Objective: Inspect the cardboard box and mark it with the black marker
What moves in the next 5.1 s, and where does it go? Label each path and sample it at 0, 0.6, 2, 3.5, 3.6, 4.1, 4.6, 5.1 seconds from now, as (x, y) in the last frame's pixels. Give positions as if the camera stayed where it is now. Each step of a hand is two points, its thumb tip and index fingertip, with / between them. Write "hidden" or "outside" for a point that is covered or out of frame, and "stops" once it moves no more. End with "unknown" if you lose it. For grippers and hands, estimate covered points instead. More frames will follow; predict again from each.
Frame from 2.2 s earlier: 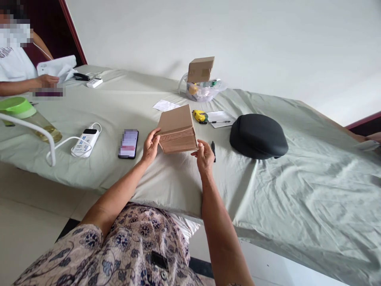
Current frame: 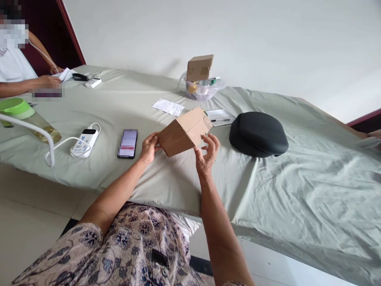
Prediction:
brown cardboard box with scribbles: (184, 132) (184, 135) (176, 130) (181, 132) (183, 133) (184, 133) (180, 134) (180, 135)
left hand: (160, 136)/(160, 134) (157, 133)/(157, 134) (151, 130)/(155, 131) (163, 147)/(158, 136) (162, 147)/(159, 138) (162, 142)/(159, 139) stops
right hand: (195, 147)/(201, 137) (214, 141)/(215, 137) (195, 143)/(196, 141) (198, 144)/(200, 148) (200, 142)/(202, 151) (195, 142)/(202, 150) (196, 142)/(203, 140) (194, 142)/(200, 144)

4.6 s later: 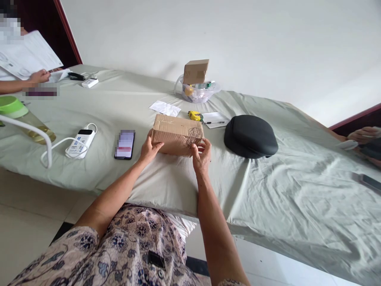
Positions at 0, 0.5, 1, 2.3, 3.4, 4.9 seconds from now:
black marker: (209, 147) (209, 147) (211, 144) (200, 152) (195, 154) (207, 150)
left hand: (162, 143)/(155, 133) (162, 143)/(156, 139) (162, 143)/(151, 132) (162, 143)/(151, 130) (162, 143)/(151, 130) (139, 136)/(138, 125)
right hand: (192, 144)/(199, 141) (191, 143)/(196, 145) (200, 143)/(197, 143) (194, 154)/(194, 150) (190, 150)/(189, 153) (193, 152)/(193, 142)

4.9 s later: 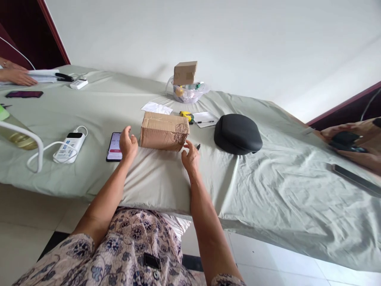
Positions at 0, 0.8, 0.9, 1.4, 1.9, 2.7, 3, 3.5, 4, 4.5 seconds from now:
smartphone with lit screen: (115, 147) (125, 151) (126, 153) (125, 155) (129, 143) (172, 149) (160, 147) (111, 146) (114, 150) (111, 150)
left hand: (131, 137)/(130, 127) (119, 138)/(120, 138) (121, 140)/(124, 143) (124, 143)/(125, 142) (123, 130)/(118, 129) (166, 135)/(163, 134) (153, 132)/(149, 131) (104, 134)/(101, 134) (111, 136)/(109, 135) unknown
right hand: (185, 152)/(185, 142) (180, 151)/(181, 142) (181, 151)/(180, 144) (179, 149)/(180, 150) (175, 148)/(176, 150) (167, 175)/(168, 175) (167, 174)/(160, 165) (166, 163)/(162, 157) (176, 149)/(173, 150) (174, 149)/(180, 140)

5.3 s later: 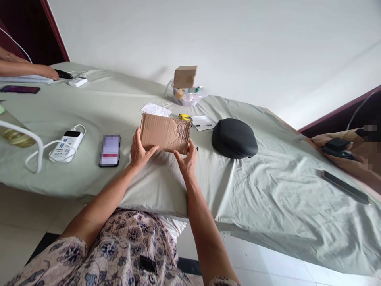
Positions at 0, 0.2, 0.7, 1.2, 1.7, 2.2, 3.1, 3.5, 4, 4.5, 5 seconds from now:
brown cardboard box with scribbles: (166, 133) (166, 132) (164, 133) (158, 139) (163, 136) (164, 137) (164, 133) (164, 133) (163, 133) stops
left hand: (158, 146)/(138, 128) (160, 147)/(140, 129) (159, 148)/(143, 130) (148, 140)/(142, 130) (165, 155)/(163, 144) (160, 152)/(162, 146) (149, 152)/(148, 150) (157, 154)/(148, 148) (145, 153)/(144, 147) (210, 242)/(209, 228) (199, 221)/(205, 219)
right hand: (173, 150)/(188, 139) (170, 150)/(191, 139) (168, 150)/(187, 139) (175, 151)/(175, 149) (167, 151)/(163, 150) (184, 147)/(182, 144) (173, 156)/(174, 157) (163, 155)/(174, 155) (173, 156)/(172, 157) stops

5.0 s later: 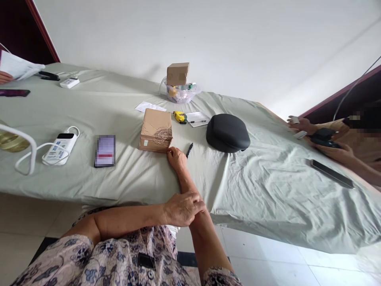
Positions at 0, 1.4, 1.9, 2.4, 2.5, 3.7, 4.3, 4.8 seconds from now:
black marker: (189, 150) (197, 152) stops
left hand: (195, 214)/(201, 212) (193, 207)/(198, 209) (195, 214)/(200, 208) (163, 151)/(167, 147) (148, 135)/(147, 129) (149, 150)/(138, 133) (147, 151)/(142, 141) (148, 151)/(143, 138)
right hand: (170, 152)/(168, 151) (184, 150)/(190, 146) (175, 149)/(175, 144) (174, 153)/(171, 145) (171, 154)/(170, 144) (165, 151)/(167, 149) (170, 159)/(168, 161) (163, 210)/(157, 205)

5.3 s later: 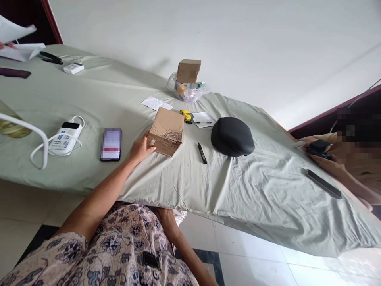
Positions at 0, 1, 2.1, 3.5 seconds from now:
brown cardboard box with scribbles: (166, 132) (166, 130) (174, 134) (168, 128)
left hand: (153, 148)/(150, 137) (159, 144)/(146, 123) (167, 154)/(159, 136) (153, 145)/(144, 140)
right hand: (155, 208)/(150, 209) (187, 164)/(192, 154) (169, 147)/(168, 144) (171, 149)/(180, 149)

